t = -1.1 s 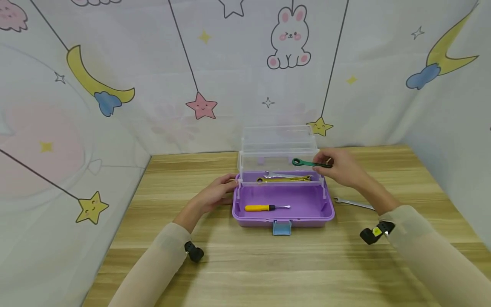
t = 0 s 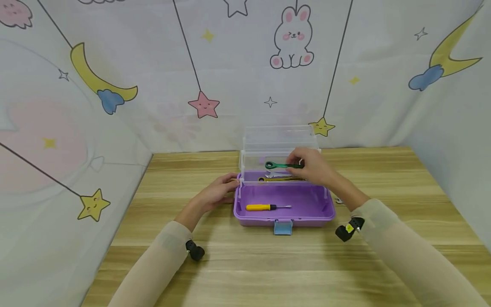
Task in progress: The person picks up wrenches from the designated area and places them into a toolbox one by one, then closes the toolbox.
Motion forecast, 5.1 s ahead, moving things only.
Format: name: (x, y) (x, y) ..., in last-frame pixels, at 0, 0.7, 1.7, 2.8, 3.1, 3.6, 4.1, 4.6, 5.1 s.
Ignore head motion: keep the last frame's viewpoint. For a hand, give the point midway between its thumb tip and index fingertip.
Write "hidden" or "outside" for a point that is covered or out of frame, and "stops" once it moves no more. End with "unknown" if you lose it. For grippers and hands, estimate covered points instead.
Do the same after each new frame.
silver open-end wrench: (339, 201) (339, 201) (339, 201) (339, 201) (339, 201) (339, 201) (339, 201) (350, 204) (350, 199)
right hand: (282, 168) (278, 172) (281, 172) (316, 173) (326, 177) (342, 188) (348, 199) (352, 203) (352, 201)

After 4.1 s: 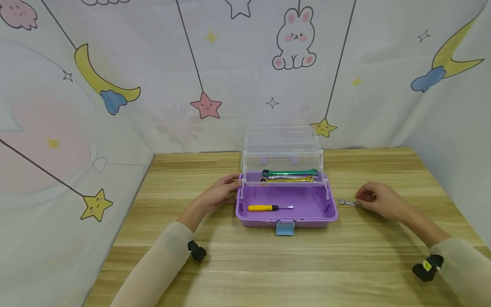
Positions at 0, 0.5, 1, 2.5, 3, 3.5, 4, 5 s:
silver open-end wrench: (357, 205) (356, 204) (356, 200) (352, 194) (352, 184) (344, 176) (325, 172) (291, 169)
right hand: (350, 200) (354, 204) (354, 202) (347, 198) (347, 188) (338, 181) (322, 177) (290, 171)

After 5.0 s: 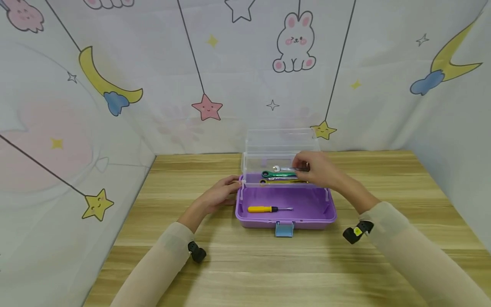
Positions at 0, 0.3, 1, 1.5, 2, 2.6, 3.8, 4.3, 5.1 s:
silver open-end wrench: (291, 170) (285, 173) (284, 176) (286, 177) (296, 179) stops
left hand: (240, 180) (240, 180) (240, 180) (240, 180) (240, 180) (236, 174) (241, 158) (242, 161) (240, 156)
right hand: (290, 172) (285, 174) (282, 175) (283, 176) (291, 173) (316, 168) (316, 157) (312, 160) (314, 156)

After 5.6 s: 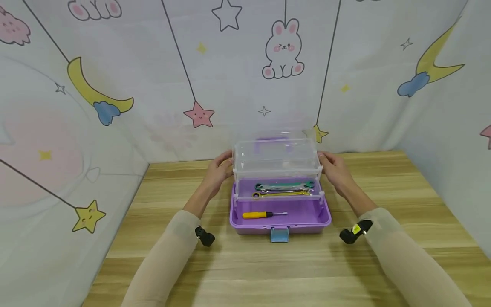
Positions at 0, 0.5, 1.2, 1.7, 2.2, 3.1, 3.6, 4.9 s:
left hand: (230, 154) (226, 152) (225, 158) (227, 162) (227, 171) (234, 179) (237, 180) (234, 163)
right hand: (312, 152) (315, 153) (320, 156) (320, 158) (321, 169) (312, 181) (308, 181) (283, 214)

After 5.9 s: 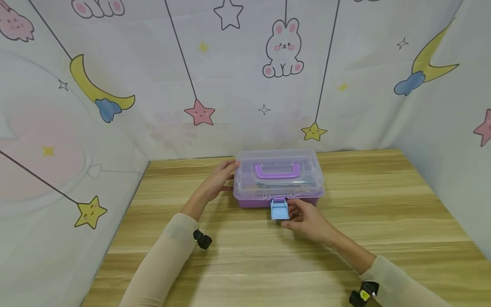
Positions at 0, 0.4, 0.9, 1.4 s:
right hand: (278, 213) (278, 206) stops

